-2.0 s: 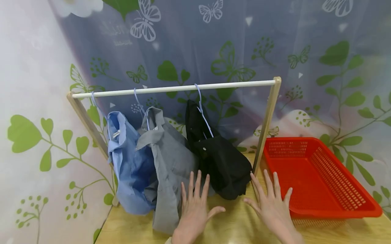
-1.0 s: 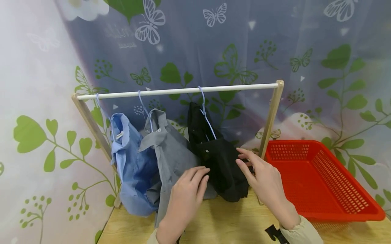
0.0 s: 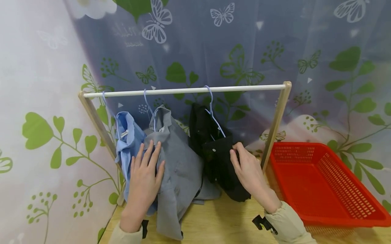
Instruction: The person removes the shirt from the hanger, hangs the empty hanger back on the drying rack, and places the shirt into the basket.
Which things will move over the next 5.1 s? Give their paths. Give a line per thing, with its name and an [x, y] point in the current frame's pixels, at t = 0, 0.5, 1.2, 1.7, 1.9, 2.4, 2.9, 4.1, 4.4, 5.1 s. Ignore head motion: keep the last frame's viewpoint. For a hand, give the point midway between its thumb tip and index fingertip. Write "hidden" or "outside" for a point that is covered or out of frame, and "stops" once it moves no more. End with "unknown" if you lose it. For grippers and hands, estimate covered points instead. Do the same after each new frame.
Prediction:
black shirt: [220, 159] [221, 155] [230, 158] [236, 168] [236, 174] [244, 179] [250, 183] [254, 197] stops
light blue wire hanger: [213, 119] [217, 118] [230, 122] [234, 142] [235, 148] [245, 153] [254, 158] [255, 174] [252, 177] [254, 174]
left hand: [164, 151] [163, 151] [162, 150] [161, 151] [161, 151] [159, 152] [159, 151] [207, 174] [201, 186] [200, 188]
right hand: [229, 149] [236, 146] [256, 153] [265, 168] [267, 173] [276, 178] [287, 182] [296, 195] [294, 197] [298, 190]

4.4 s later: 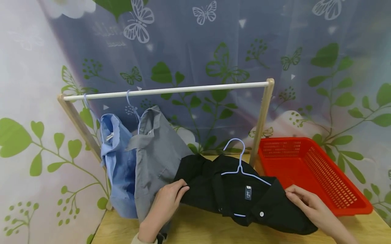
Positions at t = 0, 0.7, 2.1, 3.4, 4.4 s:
black shirt: [243, 195] [244, 195] [239, 194] [238, 195] [234, 198]
light blue wire hanger: [240, 174] [242, 171] [235, 171] [221, 169] [227, 172]
left hand: [190, 186] [189, 187] [194, 185] [197, 175] [204, 175]
right hand: [281, 191] [285, 184] [276, 182] [277, 174] [270, 177]

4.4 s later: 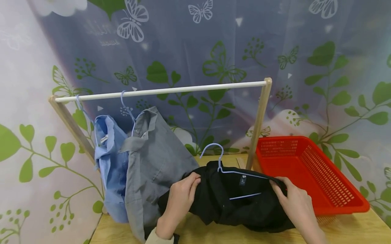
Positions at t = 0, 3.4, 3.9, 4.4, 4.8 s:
black shirt: [232, 199] [230, 196] [227, 198] [222, 197] [223, 198]
light blue wire hanger: [225, 173] [220, 167] [221, 166] [220, 165] [226, 170]
left hand: [202, 177] [196, 175] [197, 173] [196, 172] [199, 172]

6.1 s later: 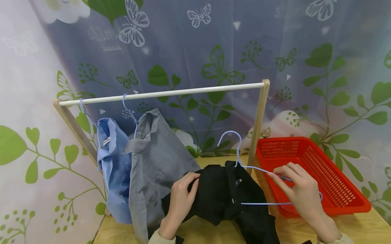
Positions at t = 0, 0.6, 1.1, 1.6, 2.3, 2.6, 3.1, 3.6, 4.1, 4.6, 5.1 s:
black shirt: [224, 198] [224, 196] [223, 195] [221, 199] [222, 204] stops
light blue wire hanger: [243, 168] [270, 160] [290, 152] [292, 139] [250, 114] [236, 108] [226, 118] [227, 118] [224, 119] stops
left hand: [202, 175] [191, 172] [180, 169] [183, 171] [195, 177] [196, 177] unknown
right hand: [268, 174] [299, 168] [321, 164] [320, 154] [277, 132] [264, 124] [253, 129] [253, 132] [259, 139] [270, 149] [261, 174]

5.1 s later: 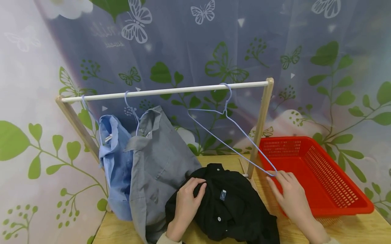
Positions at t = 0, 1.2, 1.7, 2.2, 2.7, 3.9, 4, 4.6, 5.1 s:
black shirt: [225, 205] [224, 205] [226, 206] [226, 207] [225, 207] [224, 212] [224, 214] [237, 200] [264, 188]
left hand: [206, 179] [205, 182] [221, 201] [224, 211] [222, 210] [214, 210] [214, 209] [224, 189] [244, 182]
right hand: [263, 173] [240, 217] [237, 209] [229, 202] [228, 204] [227, 209] [227, 208] [240, 188] [270, 176]

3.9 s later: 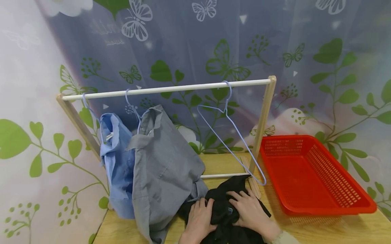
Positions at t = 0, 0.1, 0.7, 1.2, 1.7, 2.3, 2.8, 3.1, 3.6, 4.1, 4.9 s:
black shirt: [225, 211] [225, 213] [239, 201] [268, 188] [306, 181] [305, 184] [299, 185] [297, 185] [296, 185] [299, 187] [299, 187]
left hand: [215, 208] [215, 208] [225, 188] [245, 181] [274, 179] [288, 189] [287, 194] [284, 197] [284, 196] [280, 193] [230, 180]
right hand: [228, 208] [228, 207] [241, 187] [272, 176] [310, 168] [310, 179] [302, 177] [295, 181] [292, 176] [293, 176] [244, 180]

